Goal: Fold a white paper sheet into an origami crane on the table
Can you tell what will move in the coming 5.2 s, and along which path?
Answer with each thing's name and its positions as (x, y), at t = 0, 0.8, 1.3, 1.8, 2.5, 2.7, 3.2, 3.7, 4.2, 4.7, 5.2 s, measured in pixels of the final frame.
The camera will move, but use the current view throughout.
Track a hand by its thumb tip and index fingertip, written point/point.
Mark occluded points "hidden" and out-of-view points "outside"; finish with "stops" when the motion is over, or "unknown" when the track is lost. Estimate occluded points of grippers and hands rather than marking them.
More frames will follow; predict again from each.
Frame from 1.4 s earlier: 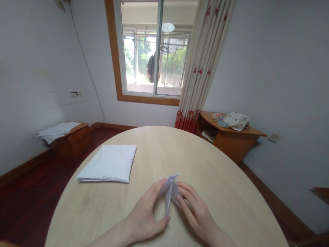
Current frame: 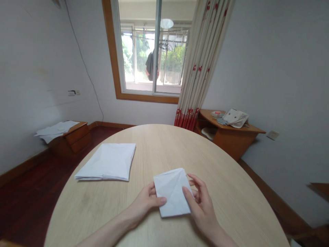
folded white origami paper: (172, 193) (165, 196) (169, 219) (166, 216) (169, 200) (168, 201) (167, 202) (167, 202) (167, 201) (168, 200) (168, 197)
left hand: (169, 202)/(168, 184) (159, 180)/(159, 184) (167, 203)/(165, 202) (161, 186)/(154, 192) (166, 220)/(167, 188) (165, 228)/(167, 188) (166, 227)/(167, 187) (169, 227)/(169, 181) (168, 216)/(165, 178) (169, 216)/(164, 180) (169, 219)/(165, 190)
right hand: (186, 188)/(186, 176) (180, 188)/(181, 173) (176, 200)/(170, 182) (172, 196)/(171, 195) (178, 189)/(171, 185) (176, 191)/(169, 187) (171, 222)/(167, 191) (170, 209)/(166, 193) (175, 198)/(168, 191) (184, 192)/(176, 191) (182, 190)/(170, 181)

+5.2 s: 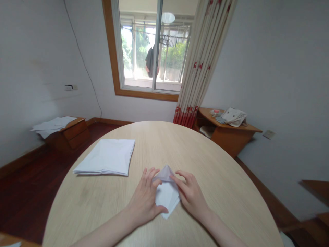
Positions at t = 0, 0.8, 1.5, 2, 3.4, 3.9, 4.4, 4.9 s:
right hand: (180, 185)/(169, 176) (180, 185)/(170, 177) (180, 184)/(172, 178) (174, 187)/(168, 184) (177, 192)/(171, 187) (177, 192)/(173, 187) (176, 191)/(173, 187) (178, 187)/(173, 186)

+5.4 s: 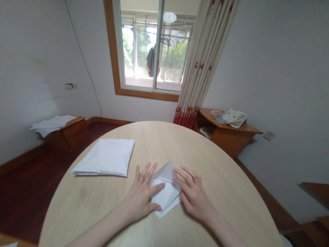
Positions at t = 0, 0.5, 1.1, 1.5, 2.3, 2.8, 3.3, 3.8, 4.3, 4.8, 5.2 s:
folded white origami paper: (167, 189) (168, 187) (169, 185) (169, 187) (168, 187) (167, 187) (167, 188) (167, 187) (163, 188) (161, 183) (161, 183)
left hand: (162, 209)/(166, 186) (158, 199)/(161, 200) (163, 200)/(160, 200) (162, 198)/(160, 199) (160, 197)/(163, 196) (160, 197)/(164, 197) (157, 197)/(171, 195) (154, 196)/(169, 195) (155, 191)/(162, 191) (153, 198)/(159, 194) (153, 200)/(160, 195)
right hand: (185, 188)/(173, 182) (181, 190)/(174, 187) (182, 193)/(180, 198) (175, 190)/(175, 196) (170, 188)/(170, 190) (172, 184)/(169, 176) (175, 185)/(168, 173) (175, 190)/(171, 190) (171, 193)/(165, 190) (170, 198)/(161, 190) (170, 201)/(162, 189)

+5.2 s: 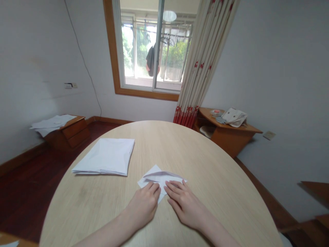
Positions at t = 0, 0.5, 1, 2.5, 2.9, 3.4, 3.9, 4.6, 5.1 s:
folded white origami paper: (161, 182) (162, 183) (163, 188) stops
left hand: (153, 199)/(160, 194) (153, 196)/(157, 196) (157, 187)/(163, 184) (157, 192)/(164, 181) (159, 194)/(162, 179) (160, 197)/(163, 181) (160, 195)/(164, 194) (160, 189)/(162, 192) (161, 188)/(159, 192)
right hand: (170, 199)/(162, 188) (169, 195)/(165, 194) (173, 191)/(166, 185) (167, 193)/(162, 180) (167, 193)/(163, 179) (165, 194)/(163, 179) (170, 197)/(162, 187) (171, 189)/(168, 194) (169, 187)/(171, 191)

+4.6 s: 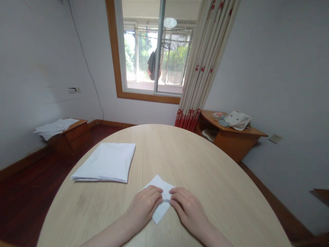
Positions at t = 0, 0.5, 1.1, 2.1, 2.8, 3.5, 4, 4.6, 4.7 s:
left hand: (161, 198)/(163, 202) (162, 197)/(160, 201) (160, 196)/(160, 197) (153, 199)/(159, 195) (158, 207)/(168, 204) (163, 201)/(164, 201) (163, 203)/(160, 197) (162, 207)/(162, 193) (160, 204)/(163, 194)
right hand: (173, 198)/(170, 204) (171, 195)/(172, 200) (171, 195)/(172, 197) (179, 198)/(173, 196) (185, 202)/(164, 189) (173, 205)/(164, 197) (171, 205)/(165, 201) (173, 204)/(167, 207) (173, 204)/(168, 209)

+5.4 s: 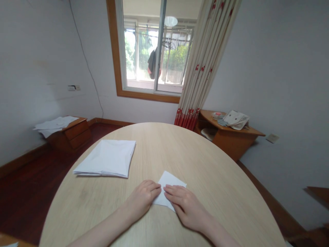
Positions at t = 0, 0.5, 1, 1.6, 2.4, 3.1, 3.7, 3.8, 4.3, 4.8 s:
left hand: (156, 192)/(163, 193) (158, 196)/(165, 197) (163, 200)/(163, 203) (160, 196)/(164, 193) (162, 197)/(161, 191) (158, 201)/(162, 193) (158, 201)/(165, 192) (158, 200)/(165, 193) (155, 203)/(159, 201) (150, 198)/(160, 197)
right hand: (173, 203)/(160, 196) (169, 205)/(162, 199) (170, 196)/(167, 202) (169, 193)/(171, 198) (170, 191)/(174, 194) (177, 192)/(176, 192) (175, 197)/(164, 199) (173, 199)/(162, 199) (168, 203)/(159, 192) (165, 206)/(160, 195)

